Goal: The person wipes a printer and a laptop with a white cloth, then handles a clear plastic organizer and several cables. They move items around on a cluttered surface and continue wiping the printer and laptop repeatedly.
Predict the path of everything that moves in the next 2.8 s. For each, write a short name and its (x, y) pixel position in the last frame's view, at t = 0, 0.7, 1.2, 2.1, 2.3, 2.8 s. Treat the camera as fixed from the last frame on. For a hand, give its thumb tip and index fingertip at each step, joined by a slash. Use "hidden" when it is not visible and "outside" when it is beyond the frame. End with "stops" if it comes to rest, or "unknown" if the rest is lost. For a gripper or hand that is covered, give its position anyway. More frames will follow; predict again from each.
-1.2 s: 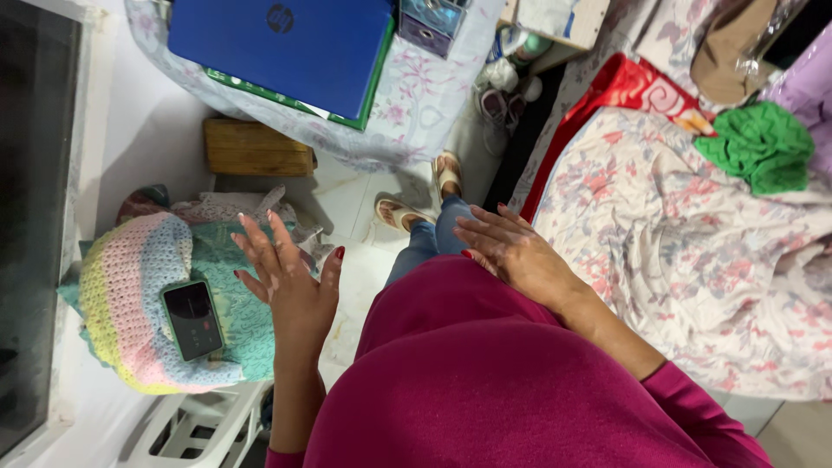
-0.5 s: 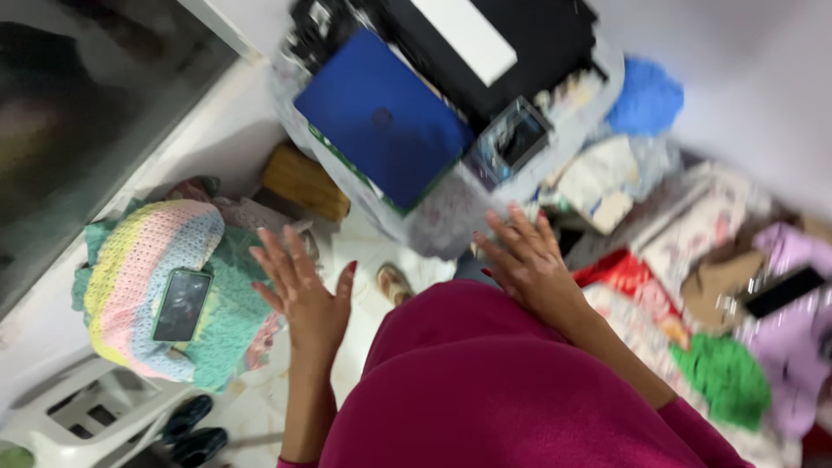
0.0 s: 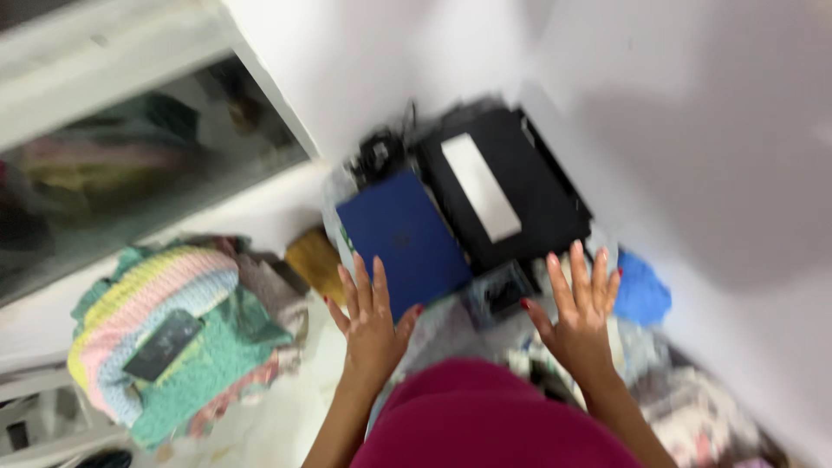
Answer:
left hand: (419, 310)/(373, 262) (442, 284)/(392, 241) (428, 287)/(374, 252) (430, 265)/(387, 220) (424, 265)/(386, 215) (394, 283)/(362, 228)
right hand: (526, 304)/(551, 260) (521, 250)/(541, 193) (515, 252)/(528, 196) (605, 260)/(657, 213) (623, 279)/(683, 240) (555, 295)/(604, 250)

